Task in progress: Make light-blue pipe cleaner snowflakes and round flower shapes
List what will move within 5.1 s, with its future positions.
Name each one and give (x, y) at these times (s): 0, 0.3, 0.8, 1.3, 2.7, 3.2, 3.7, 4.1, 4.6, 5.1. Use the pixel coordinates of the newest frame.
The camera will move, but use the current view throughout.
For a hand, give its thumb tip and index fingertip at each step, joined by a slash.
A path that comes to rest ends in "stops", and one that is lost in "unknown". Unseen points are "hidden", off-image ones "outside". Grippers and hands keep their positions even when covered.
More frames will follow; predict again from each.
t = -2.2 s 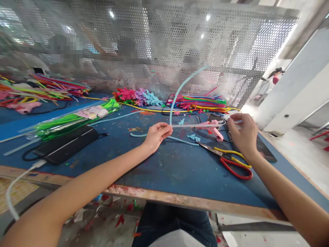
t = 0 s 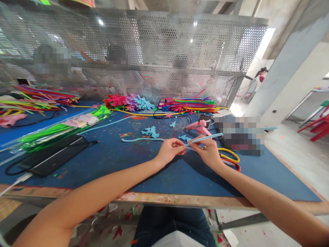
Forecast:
light-blue pipe cleaner: (218, 135) (225, 141) (225, 140) (228, 143) (208, 191) (211, 192) (199, 192) (199, 192) (201, 190) (207, 185)
translucent white glue stick: (192, 149) (191, 149) (191, 149) (190, 148) (194, 144) (190, 144) (206, 144) stops
left hand: (188, 147)/(184, 147) (188, 147)/(184, 147) (188, 147)/(185, 147) (188, 147)/(184, 147) (182, 140)/(180, 140) (183, 141)/(180, 139) (183, 140)/(182, 137) (183, 142)/(182, 140) stops
right hand: (191, 144)/(190, 146) (191, 144)/(189, 146) (191, 144)/(189, 146) (189, 145)/(188, 147) (192, 146)/(190, 138) (193, 144)/(190, 141) stops

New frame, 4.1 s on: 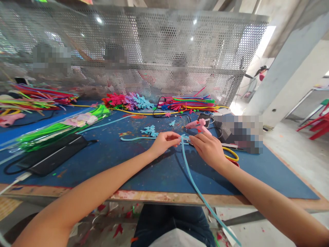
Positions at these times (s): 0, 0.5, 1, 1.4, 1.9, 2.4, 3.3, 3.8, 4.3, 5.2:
light-blue pipe cleaner: (198, 191) (200, 188) (206, 184) (206, 184) (204, 183) (220, 167) (199, 188) (218, 171) (212, 184) (193, 179)
translucent white glue stick: (206, 143) (206, 143) (206, 143) (206, 144) (204, 139) (203, 137) (204, 139) (204, 140) (205, 143) (197, 133)
left hand: (182, 141)/(181, 139) (181, 142)/(180, 141) (181, 141)/(180, 140) (182, 141)/(181, 140) (177, 136)/(177, 135) (174, 134)/(174, 133) (175, 135)/(175, 134) (180, 139)/(180, 136) (180, 140)/(181, 141) (178, 139)/(177, 142)
right hand: (194, 142)/(189, 139) (193, 143)/(189, 140) (192, 144)/(189, 140) (192, 144)/(189, 140) (197, 139)/(196, 137) (199, 137)/(198, 138) (199, 137)/(197, 138) (197, 139)/(195, 139) (196, 141)/(194, 140) (185, 162)/(185, 160)

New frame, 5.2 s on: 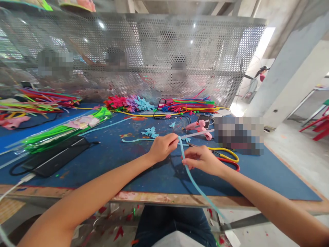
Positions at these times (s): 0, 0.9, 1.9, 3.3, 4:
light-blue pipe cleaner: (193, 180) (213, 156) (187, 156) (180, 138) (186, 158)
translucent white glue stick: (196, 134) (220, 172) (221, 177) (203, 130) (204, 161)
left hand: (178, 141)/(177, 144) (183, 160)/(176, 163) (182, 160)/(175, 165) (175, 139)/(171, 148) (180, 159)/(171, 162)
right hand: (185, 163)/(185, 161) (193, 149)/(194, 150) (190, 156)/(190, 156) (184, 142)/(182, 142) (190, 154)/(191, 156)

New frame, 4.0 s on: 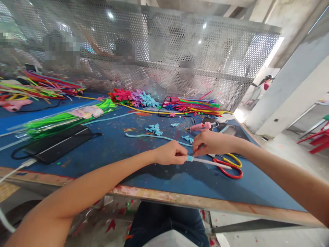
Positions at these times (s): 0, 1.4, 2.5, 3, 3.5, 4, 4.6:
light-blue pipe cleaner: (191, 158) (194, 154) (191, 148) (188, 132) (194, 143) stops
translucent white glue stick: (210, 163) (230, 154) (202, 149) (204, 125) (215, 142) (211, 140) (211, 142)
left hand: (185, 158)/(176, 160) (188, 155)/(180, 160) (186, 149)/(178, 154) (181, 134)/(174, 141) (186, 144)/(176, 149) (188, 141)/(184, 151) (191, 147)/(180, 153)
right hand: (196, 155)/(196, 156) (202, 156)/(197, 158) (188, 140)/(190, 143) (193, 140)/(193, 147) (197, 148)/(191, 140) (198, 144)/(193, 142) (197, 146)/(192, 145)

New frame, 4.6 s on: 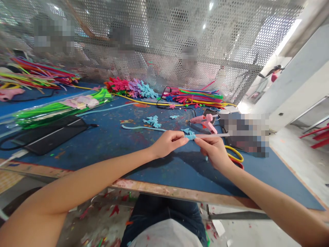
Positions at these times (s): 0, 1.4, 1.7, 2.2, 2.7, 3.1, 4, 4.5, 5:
light-blue pipe cleaner: (192, 137) (192, 134) (198, 143) (192, 149) (182, 152) (176, 153) (168, 156) (164, 156) (161, 157)
translucent white glue stick: (212, 136) (200, 142) (201, 137) (192, 139) (189, 138) (188, 139) (187, 140) stops
left hand: (189, 140)/(178, 147) (185, 131)/(188, 131) (181, 125)/(183, 123) (168, 114)/(183, 135) (165, 113)/(176, 135) (167, 114)/(173, 135) (172, 119)/(172, 136) (173, 120)/(172, 136) (174, 121)/(171, 137)
right hand: (196, 140)/(191, 139) (201, 141)/(197, 139) (199, 146)/(197, 137) (197, 143)/(194, 145) (197, 141)/(196, 145) (195, 142)/(196, 147) (195, 144)/(193, 147) stops

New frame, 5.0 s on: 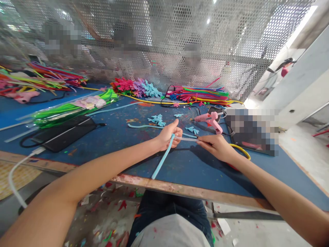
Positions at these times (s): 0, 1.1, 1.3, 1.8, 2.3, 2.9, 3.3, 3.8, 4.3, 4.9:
light-blue pipe cleaner: (166, 154) (200, 136) (204, 139) (230, 145) (237, 163) (230, 159) (213, 168) (219, 145) (195, 171) (213, 167)
translucent white glue stick: (192, 140) (202, 132) (201, 130) (207, 143) (206, 150) (207, 142) (213, 142) (203, 143) (211, 149) (232, 159)
left hand: (179, 119)/(176, 135) (182, 120)/(183, 119) (186, 124)/(186, 123) (193, 140)/(194, 137) (194, 150)/(195, 145) (193, 140)/(199, 137) (191, 144)/(195, 141) (187, 125)/(194, 140) (201, 154)/(193, 147) (195, 160)/(189, 156)
right hand: (199, 144)/(198, 147) (204, 137)/(202, 137) (202, 138)/(201, 127) (205, 146)/(198, 145) (206, 154)/(200, 148) (208, 146)/(202, 140) (206, 148)/(201, 141) (200, 146)/(198, 146) (197, 151)/(197, 151) (198, 162)/(199, 167)

